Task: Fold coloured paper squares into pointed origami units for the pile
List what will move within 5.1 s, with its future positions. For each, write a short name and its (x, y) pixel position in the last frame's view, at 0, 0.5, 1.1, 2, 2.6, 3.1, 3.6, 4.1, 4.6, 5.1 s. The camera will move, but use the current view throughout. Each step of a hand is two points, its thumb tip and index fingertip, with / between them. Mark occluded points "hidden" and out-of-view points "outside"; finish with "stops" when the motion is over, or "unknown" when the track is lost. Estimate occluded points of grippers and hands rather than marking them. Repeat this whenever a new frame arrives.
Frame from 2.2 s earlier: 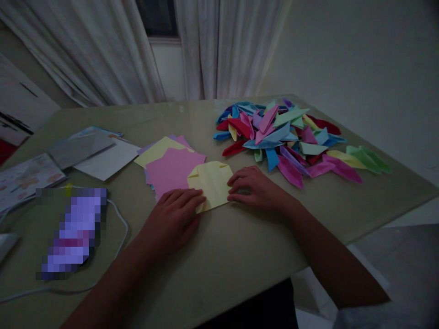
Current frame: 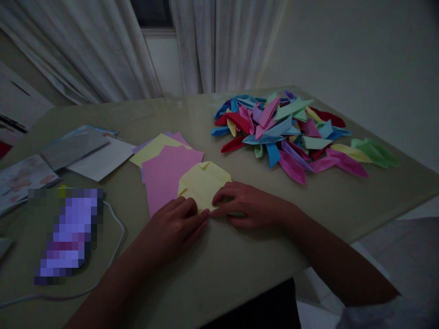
pale yellow partly folded origami paper: (204, 186) (205, 187) (205, 185) (196, 172) (199, 176) (199, 182) (202, 194) (197, 205) (198, 220) (197, 188)
left hand: (204, 223)/(210, 216) (185, 199)/(191, 193) (179, 195)/(190, 179) (176, 181)/(178, 183) (172, 189)/(176, 183) (180, 187)/(177, 182) (188, 191)/(188, 189) (192, 194)/(192, 191) (186, 192)/(187, 188) (172, 183)/(168, 182)
right hand: (228, 220)/(211, 219) (230, 217)/(221, 222) (212, 214)/(219, 207) (215, 167)/(215, 169) (215, 165)/(216, 171) (213, 169)/(216, 159) (215, 167)/(214, 160) (201, 184)/(202, 180) (196, 198)/(200, 198) (207, 174)/(210, 178)

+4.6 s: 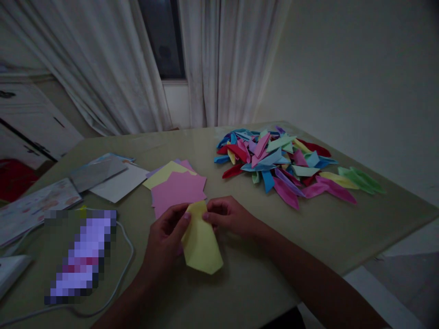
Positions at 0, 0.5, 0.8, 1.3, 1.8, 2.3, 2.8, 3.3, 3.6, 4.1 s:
pale yellow partly folded origami paper: (201, 240) (200, 211) (202, 208) (201, 201) (206, 199) (207, 200) (209, 203) (205, 241) (206, 241) (209, 246)
left hand: (192, 213)/(192, 210) (180, 206)/(176, 205) (183, 207)/(177, 206) (186, 207)/(176, 206) (192, 217)/(189, 205) (194, 217)/(191, 206) (193, 214)/(187, 205) (198, 216)/(195, 213) stops
right hand: (200, 219)/(203, 220) (210, 197)/(212, 201) (215, 190)/(216, 192) (217, 187)/(222, 195) (221, 182)/(222, 188) (221, 182)/(223, 189) (218, 189)/(218, 184) (204, 212)/(205, 222) (203, 211)/(206, 224) (204, 211)/(211, 226)

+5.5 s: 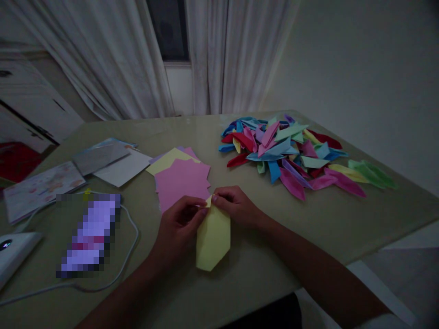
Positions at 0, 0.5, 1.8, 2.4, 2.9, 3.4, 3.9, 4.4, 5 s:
pale yellow partly folded origami paper: (213, 235) (212, 233) (219, 236) (218, 241) (211, 232) (203, 231) (200, 234) (201, 242) (205, 245)

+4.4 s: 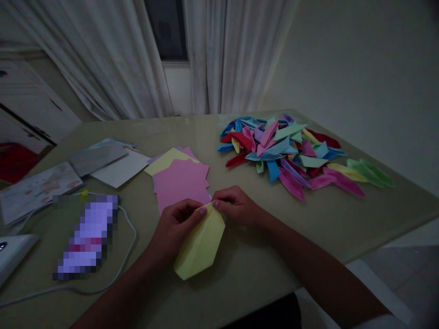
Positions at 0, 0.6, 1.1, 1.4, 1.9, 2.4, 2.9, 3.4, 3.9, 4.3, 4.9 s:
pale yellow partly folded origami paper: (200, 242) (204, 246) (204, 234) (206, 235) (212, 252) (215, 243) (216, 244) (215, 251) (218, 246) (224, 190) (206, 200)
left hand: (209, 210)/(206, 214) (212, 214)/(203, 212) (207, 208)/(205, 207) (210, 210)/(204, 213) (214, 216)/(210, 220) (211, 210)/(214, 214) (214, 216)/(212, 217) (214, 216)/(215, 220) (213, 213)/(217, 216) (205, 204)/(209, 206) (189, 193)/(186, 190)
right hand: (211, 204)/(219, 215) (207, 203)/(214, 213) (206, 204)/(212, 212) (205, 204)/(213, 212) (203, 206)/(212, 214) (207, 199)/(215, 208) (204, 208)/(212, 211) (205, 209)/(218, 214) (208, 203)/(219, 211) (233, 164)/(236, 175) (216, 202)/(222, 201)

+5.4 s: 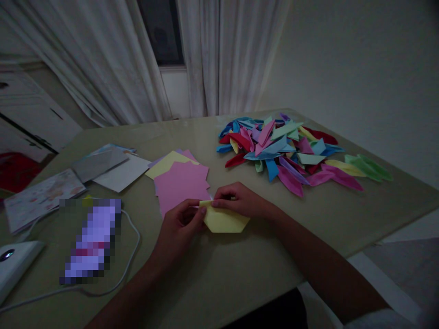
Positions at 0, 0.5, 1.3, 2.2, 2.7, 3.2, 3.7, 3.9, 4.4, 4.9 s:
pale yellow partly folded origami paper: (224, 218) (223, 220) (221, 218) (220, 222) (221, 225) (218, 225) (215, 228) (218, 230) (212, 228) (215, 230)
left hand: (209, 208)/(207, 206) (208, 208)/(204, 202) (208, 208)/(208, 205) (204, 202)/(205, 203) (203, 202)/(205, 204) (205, 207)/(204, 207) (209, 209)/(208, 211) (210, 209)/(210, 213) (204, 204)/(205, 208) (206, 207)/(207, 209)
right hand: (210, 206)/(215, 209) (208, 202)/(208, 201) (208, 199)/(209, 197) (218, 202)/(204, 204) (219, 206)/(205, 208) (209, 206)/(211, 207) (212, 206)/(215, 209) (214, 208)/(218, 208) (214, 210)/(214, 207) (210, 208)/(213, 208)

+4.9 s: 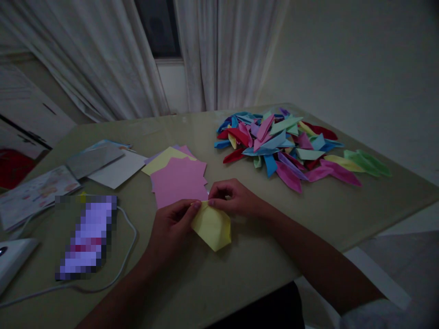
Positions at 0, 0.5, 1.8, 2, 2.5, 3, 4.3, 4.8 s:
pale yellow partly folded origami paper: (212, 226) (215, 221) (222, 209) (222, 210) (222, 218) (220, 210) (199, 185) (204, 188)
left hand: (203, 203)/(204, 205) (204, 203)/(204, 204) (207, 214)/(201, 189) (207, 214)/(201, 191) (203, 205)/(199, 207) (201, 204)/(200, 199) (187, 191)/(187, 189) (184, 189)/(179, 192)
right hand: (207, 204)/(210, 204) (207, 202)/(211, 202) (207, 190)/(205, 195) (207, 192)/(205, 197) (206, 198)/(202, 197) (213, 181)/(205, 185) (218, 178)/(212, 167) (216, 183)/(212, 172)

